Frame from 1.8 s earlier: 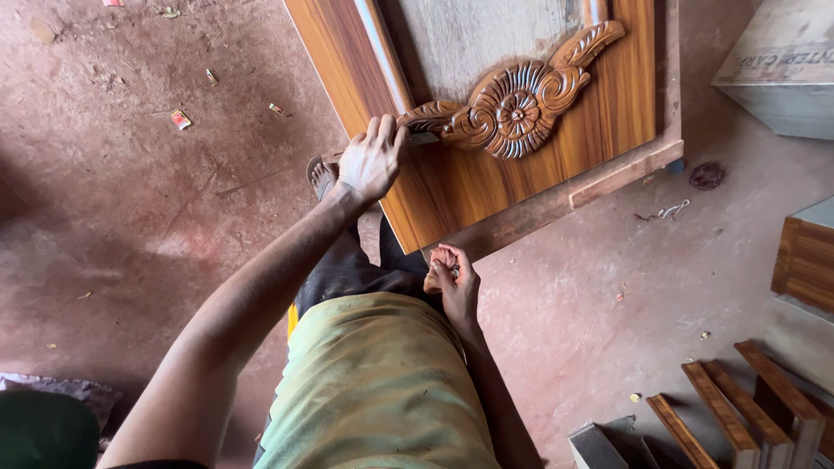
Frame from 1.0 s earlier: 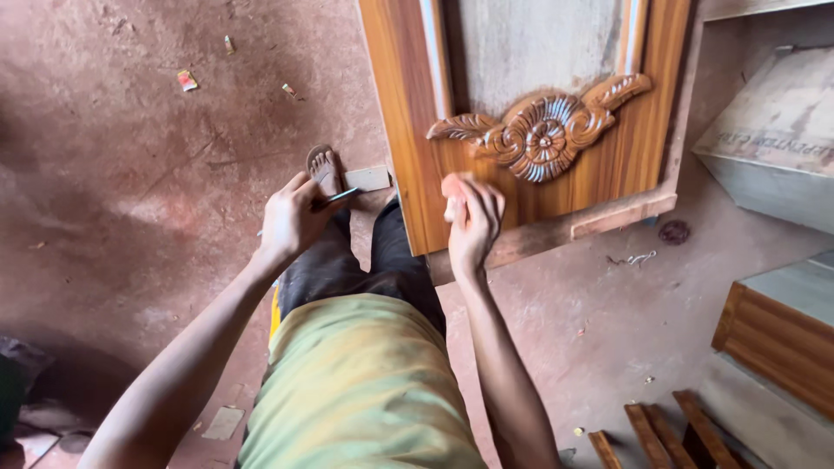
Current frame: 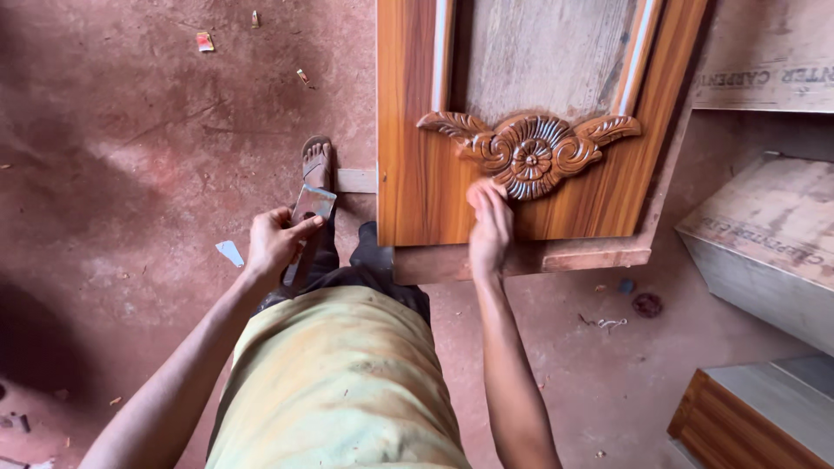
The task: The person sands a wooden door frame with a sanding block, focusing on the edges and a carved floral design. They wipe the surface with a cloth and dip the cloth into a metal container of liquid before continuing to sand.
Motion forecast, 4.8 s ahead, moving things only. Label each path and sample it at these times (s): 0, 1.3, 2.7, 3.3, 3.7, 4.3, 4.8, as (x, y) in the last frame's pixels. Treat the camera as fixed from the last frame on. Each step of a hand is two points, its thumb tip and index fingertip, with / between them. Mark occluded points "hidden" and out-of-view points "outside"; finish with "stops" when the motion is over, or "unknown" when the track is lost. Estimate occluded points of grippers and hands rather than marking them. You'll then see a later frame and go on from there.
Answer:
flat metal scraper blade: (309, 219) (441, 172) (445, 168) (450, 167) (460, 180) (469, 183) (471, 189)
small orange-pink cloth: (483, 193) (497, 225) (496, 226) (499, 222) (499, 225) (506, 216) (508, 218)
left hand: (318, 221)/(306, 234) (446, 195)/(454, 160) (447, 193)/(459, 161) (454, 199)/(466, 167) (457, 210)/(471, 175) (481, 205)/(477, 185) (496, 212)/(479, 182)
right hand: (478, 201)/(477, 188) (495, 241)/(490, 224) stops

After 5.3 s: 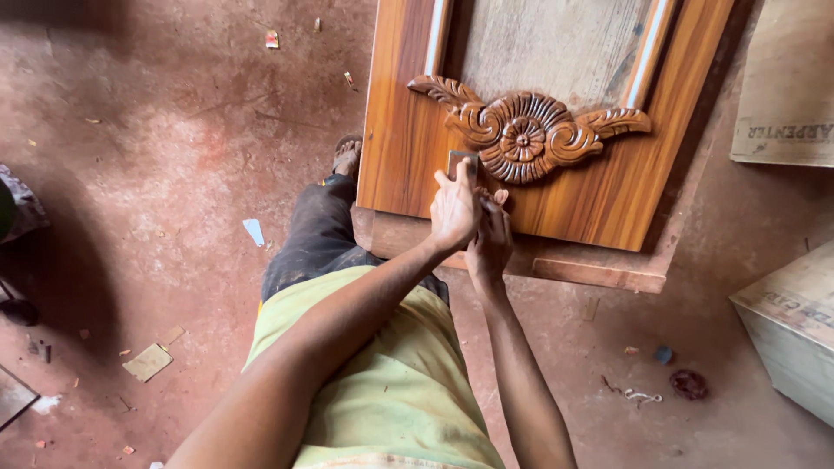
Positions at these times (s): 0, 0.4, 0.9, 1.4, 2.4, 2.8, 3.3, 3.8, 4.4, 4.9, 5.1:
flat metal scraper blade: (460, 165) (464, 166) (465, 169) (353, 155) (301, 158) (292, 167) (288, 183) (299, 186) (314, 183) stops
small orange-pink cloth: (495, 198) (495, 199) (501, 203) (458, 163) (419, 112) (381, 155) (373, 117) (575, 222) (497, 209) (543, 216) (495, 208)
left hand: (477, 189)/(465, 156) (476, 188)/(462, 159) (484, 183)/(461, 160) (371, 163)/(342, 142) (318, 162)/(290, 150) (309, 172)/(282, 161) (306, 187)/(278, 175) (317, 191)/(289, 177) (331, 193)/(306, 176) (330, 197)/(304, 179) (332, 200)/(307, 180)
right hand: (469, 217)/(478, 194) (473, 216)/(478, 194) (475, 222)/(485, 202) (457, 174)/(456, 159) (423, 127)/(413, 111) (383, 167)/(372, 154) (373, 129)/(363, 119) (569, 225)/(580, 234) (497, 212)/(490, 216) (549, 225)/(543, 223) (509, 215)/(503, 214)

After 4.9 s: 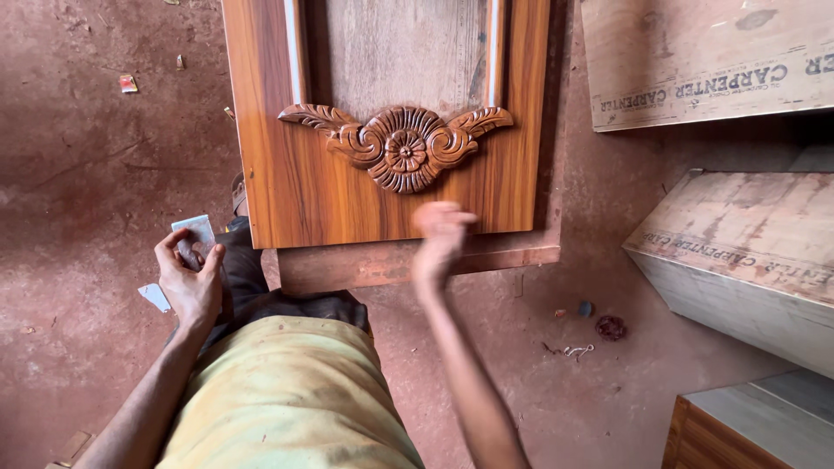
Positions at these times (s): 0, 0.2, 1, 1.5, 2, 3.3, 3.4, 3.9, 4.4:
flat metal scraper blade: (194, 241) (197, 241) (201, 242) (163, 224) (175, 206) (368, 182) (366, 180) (364, 179) (275, 233)
small orange-pink cloth: (437, 216) (388, 219) (289, 173) (429, 199) (257, 203) (397, 275) (400, 270) (406, 268) (340, 170)
left hand: (217, 246)/(182, 233) (221, 248)/(186, 233) (222, 249)/(187, 236) (187, 234)/(153, 218) (182, 238)/(166, 202) (369, 207)/(368, 176) (367, 205)/(368, 175) (363, 197)/(368, 177) (283, 257)/(275, 218)
right hand: (443, 224)/(438, 223) (403, 223)/(397, 223) (305, 195)/(284, 175) (413, 211)/(409, 195) (269, 206)/(259, 198) (405, 275)/(404, 265) (406, 270)/(404, 260) (415, 268)/(420, 257) (344, 180)/(340, 169)

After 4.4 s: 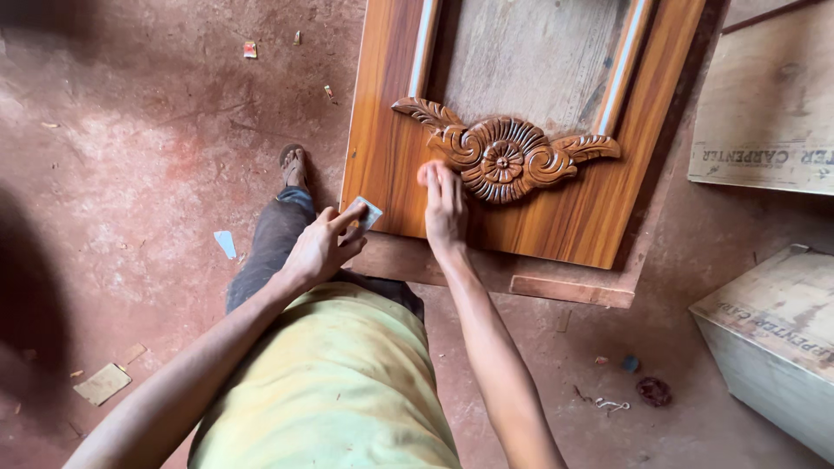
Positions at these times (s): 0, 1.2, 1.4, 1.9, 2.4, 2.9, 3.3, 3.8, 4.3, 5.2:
flat metal scraper blade: (360, 219) (263, 197) (237, 191) (191, 125) (118, 84) (163, 76) (188, 87) (203, 102) (201, 98) (164, 111)
small orange-pink cloth: (431, 173) (373, 178) (355, 113) (403, 73) (424, 10) (397, 121) (383, 184) (387, 125) (351, 143) (382, 24)
left hand: (362, 243)/(363, 205) (288, 214)/(248, 183) (263, 207)/(226, 178) (208, 142)/(184, 110) (139, 99)/(112, 70) (177, 92)/(158, 60) (193, 109)/(189, 69) (207, 125)/(204, 85) (205, 121)/(203, 83) (176, 125)/(159, 101)
right hand: (433, 183)/(431, 172) (380, 188)/(366, 174) (356, 115)/(350, 108) (390, 88)/(409, 61) (429, 3)/(422, 7) (395, 136)/(401, 120) (388, 189)/(391, 174) (390, 127)/(396, 121) (356, 144)/(347, 150) (392, 16)/(387, 18)

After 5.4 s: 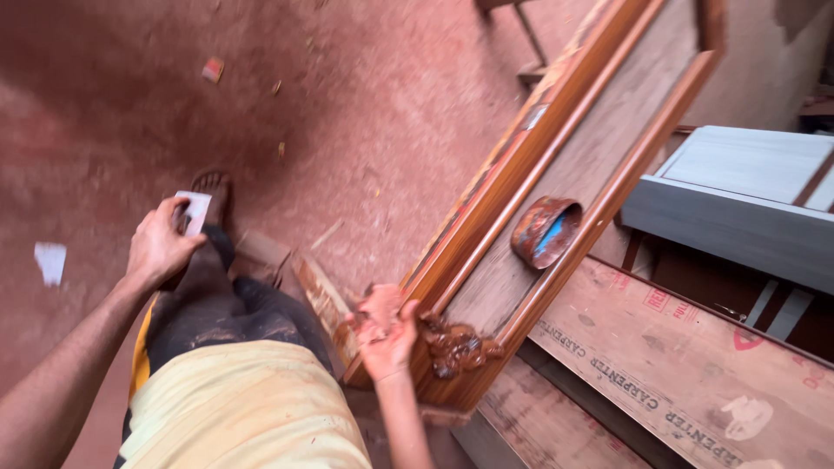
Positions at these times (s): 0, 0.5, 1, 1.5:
flat metal scraper blade: (189, 215) (248, 174) (305, 134) (361, 95)
small orange-pink cloth: (380, 306) (419, 251) (502, 243) (529, 252)
left hand: (200, 238)/(181, 199) (203, 177)/(192, 130) (310, 150)/(321, 105) (347, 119)/(376, 94)
right hand: (409, 303)/(380, 297) (412, 249)/(407, 242) (518, 243)/(508, 231) (528, 260)/(527, 250)

